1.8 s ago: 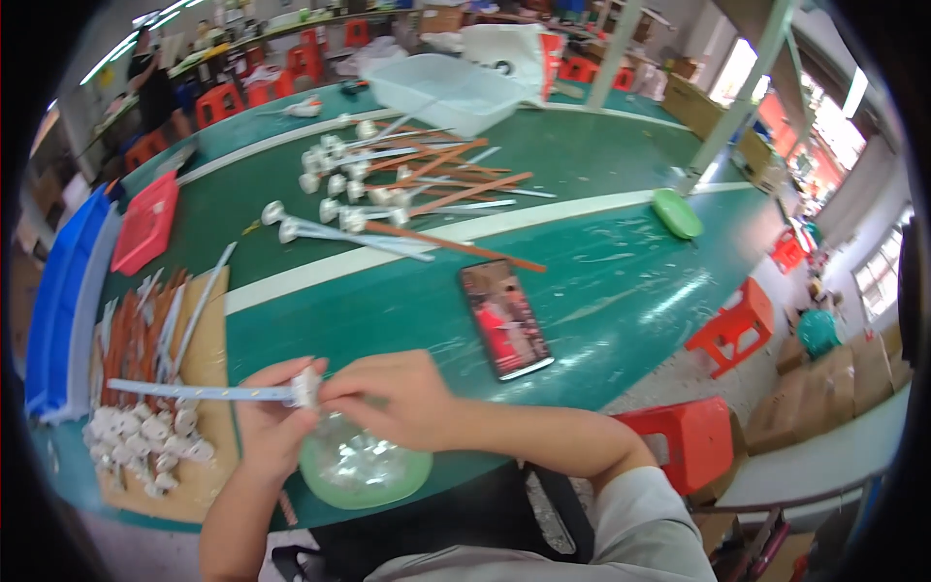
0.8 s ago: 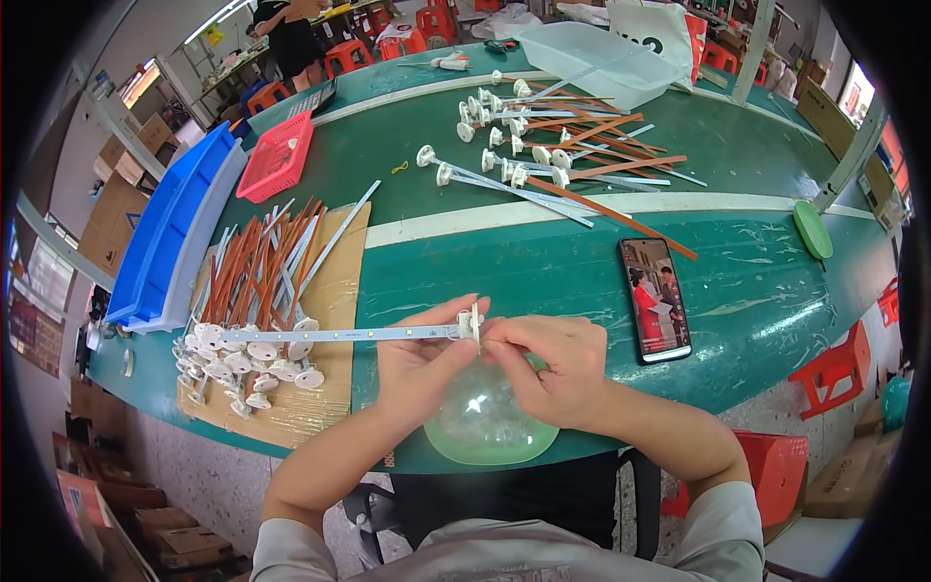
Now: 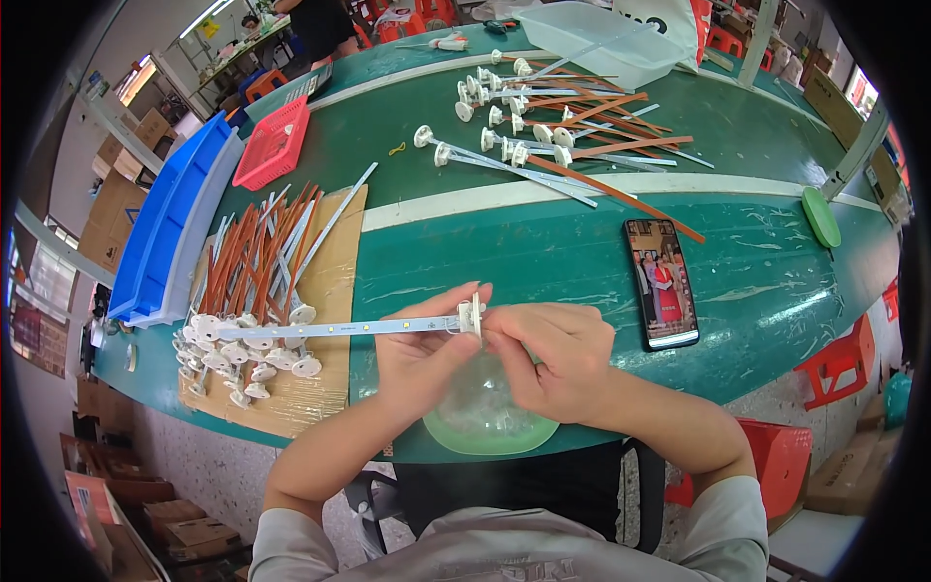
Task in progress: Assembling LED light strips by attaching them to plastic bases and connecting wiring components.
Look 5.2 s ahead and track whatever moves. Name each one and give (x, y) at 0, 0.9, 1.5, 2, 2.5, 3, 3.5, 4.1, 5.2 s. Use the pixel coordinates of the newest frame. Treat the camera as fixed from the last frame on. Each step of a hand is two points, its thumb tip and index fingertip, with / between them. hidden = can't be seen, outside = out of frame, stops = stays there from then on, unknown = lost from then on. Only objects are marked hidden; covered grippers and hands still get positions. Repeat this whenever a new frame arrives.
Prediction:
LED strip with white round base: (356, 329) (368, 309) (385, 328) (380, 329) (370, 316) (323, 302) (179, 278) (194, 277) hidden
left hand: (470, 339)/(469, 282) (447, 343)/(462, 278) (449, 403)/(465, 298) (464, 412)/(473, 311) (461, 368)/(467, 286) (455, 325)/(449, 260) (190, 309)/(189, 299) (196, 293)/(180, 297) (530, 166)/(538, 161)
right hand: (496, 326)/(491, 323) (492, 344)/(488, 331) (495, 353)/(493, 349) (505, 364)/(492, 360) (484, 347)/(492, 338) (499, 311)/(493, 304) (517, 284)/(521, 282) (504, 311)/(505, 314) (504, 299)/(511, 302)

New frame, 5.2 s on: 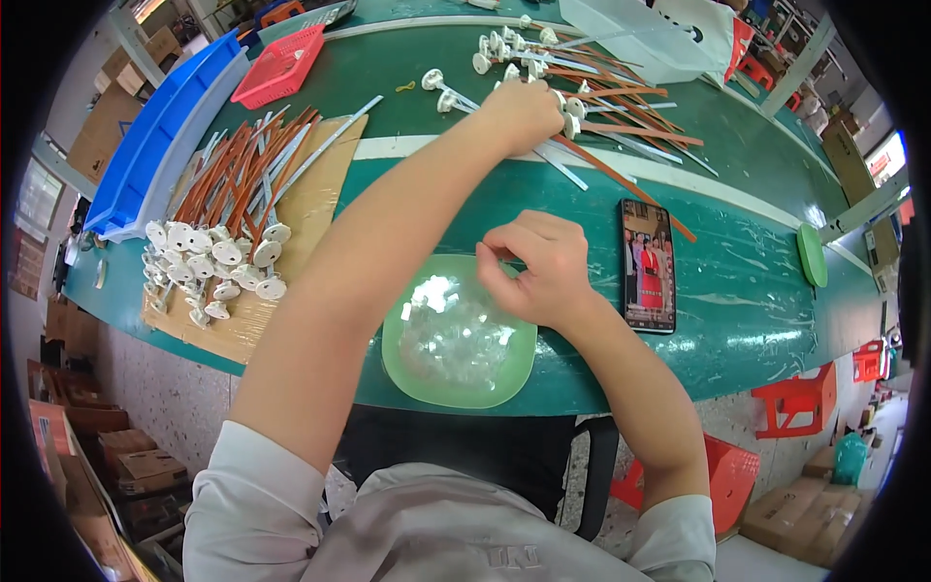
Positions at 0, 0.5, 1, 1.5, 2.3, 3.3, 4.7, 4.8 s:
LED strip with white round base: (617, 176) (456, 111) (370, 151) (384, 172) (390, 169) (363, 178) (341, 182) (335, 183)
left hand: (536, 127)/(545, 124) (462, 176)/(471, 180) (416, 294)/(437, 223) (423, 298)/(453, 218) (414, 306)/(442, 225) (448, 268)/(444, 217) (453, 261)/(447, 211) (446, 255)/(438, 206)
right hand: (488, 246)/(494, 250) (487, 231)/(501, 208) (463, 279)/(453, 252) (463, 286)/(456, 252) (461, 286)/(454, 263) (453, 355)/(458, 330) (450, 317)/(443, 306) (458, 308)/(453, 301)

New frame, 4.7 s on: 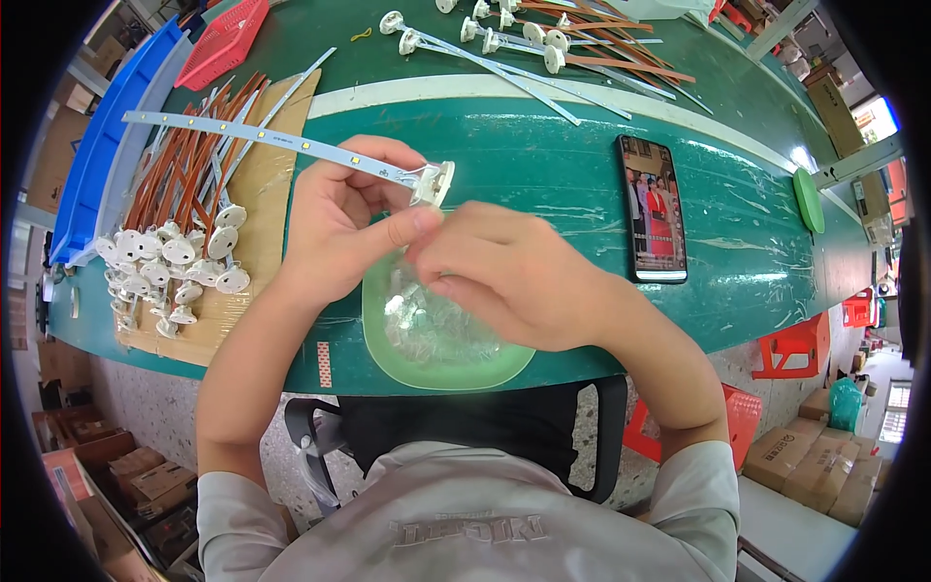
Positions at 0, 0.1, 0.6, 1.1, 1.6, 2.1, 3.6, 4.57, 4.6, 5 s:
LED strip with white round base: (284, 141) (276, 143) (275, 160) (283, 158) (284, 156) (284, 178) (302, 161) (286, 186) (281, 182) (202, 94)
left hand: (434, 219)/(420, 160) (425, 212)/(410, 155) (424, 219)/(404, 150) (429, 229)/(410, 155) (423, 232)/(406, 154) (426, 245)/(406, 147) (408, 266)/(414, 170) (428, 256)/(413, 167) (427, 254)/(413, 166) (302, 188)/(287, 145)
right hand: (439, 287)/(428, 275) (447, 275)/(440, 269) (466, 213)/(455, 204) (469, 208)/(464, 191) (465, 222)/(461, 210) (466, 233)/(464, 213) (451, 258)/(441, 242) (454, 234)/(457, 223) (453, 234)/(455, 223) (497, 175)/(498, 167)

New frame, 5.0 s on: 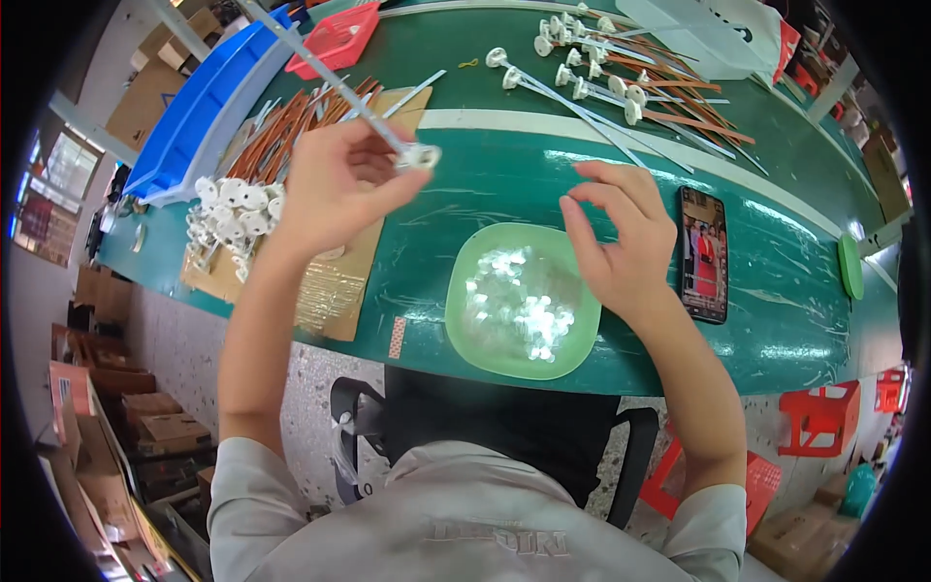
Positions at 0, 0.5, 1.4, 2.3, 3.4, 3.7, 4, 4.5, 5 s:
LED strip with white round base: (335, 83) (363, 143) (360, 168) stops
LED strip with white round base: (572, 105) (572, 105) (572, 105) (545, 89) (480, 96) (477, 82) (485, 102) (446, 92) (450, 95)
left hand: (420, 180)/(411, 144) (340, 270)/(321, 257) (430, 230)/(405, 223) (476, 88)/(479, 88) (516, 282)/(535, 228) (510, 279)/(525, 226) (511, 288)/(530, 229) (524, 230)/(521, 185) (529, 243)/(526, 195)
right hand: (577, 202)/(580, 195) (545, 228)/(549, 222) (534, 244)/(538, 239) (524, 265)/(525, 256) (545, 258)/(536, 242) (545, 254)/(535, 239) (541, 258)/(532, 247) (523, 333)/(515, 305) (526, 319)/(521, 311)

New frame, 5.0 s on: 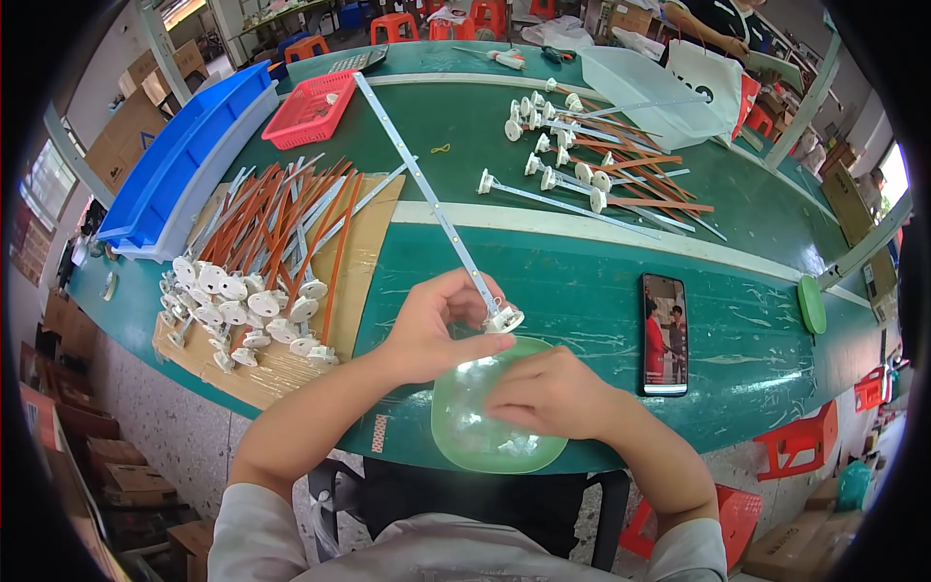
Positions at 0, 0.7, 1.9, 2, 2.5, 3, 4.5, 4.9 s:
LED strip with white round base: (431, 201) (402, 204) (414, 237) (412, 239) (411, 249) (410, 252) (418, 249) (415, 246)
left hand: (503, 347)/(500, 300) (496, 327)/(493, 280) (497, 340)/(505, 294) (495, 340)/(503, 295) (501, 347)/(506, 298) (502, 344)/(505, 297) stops
right hand: (501, 415)/(497, 408) (532, 334)/(521, 324) (528, 335)/(526, 324) (526, 337)/(523, 326) (529, 332)/(529, 322) (526, 333)/(527, 325) (521, 341)/(524, 333) (516, 345)/(520, 336)

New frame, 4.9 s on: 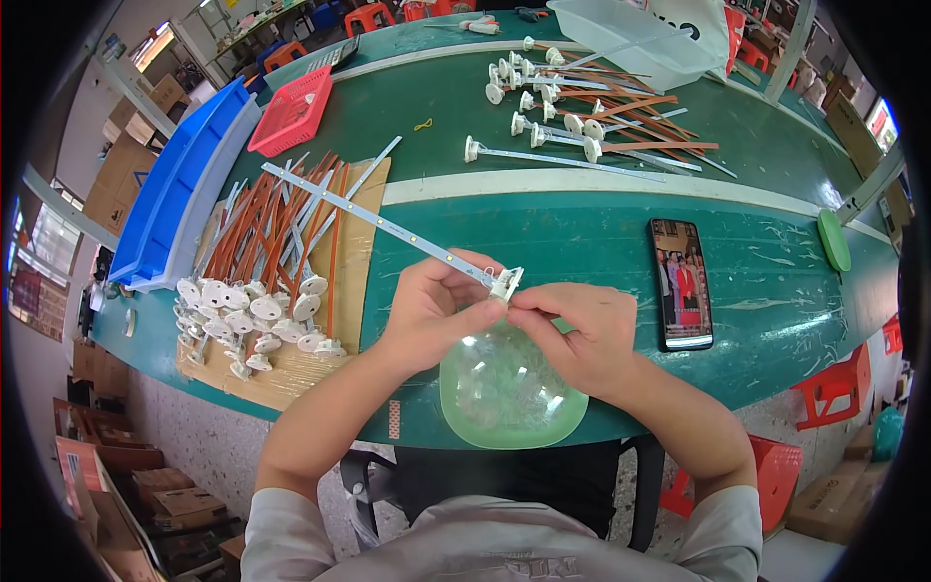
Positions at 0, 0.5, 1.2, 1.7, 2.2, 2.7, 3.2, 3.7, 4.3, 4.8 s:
LED strip with white round base: (387, 224) (389, 222) (379, 232) (379, 236) (315, 440) outside (362, 561) (386, 521) (378, 503) (188, 281)
left hand: (499, 309)/(499, 265) (490, 303)/(493, 263) (497, 315)/(495, 267) (492, 331)/(493, 275) (519, 510)/(501, 438) outside outside outside outside (233, 383)/(210, 374)
right hand: (518, 311)/(521, 302) (518, 313)/(516, 295) (519, 317)/(518, 306) (522, 327)/(518, 317) (552, 480)/(553, 496) outside outside outside outside (555, 559)/(558, 559)

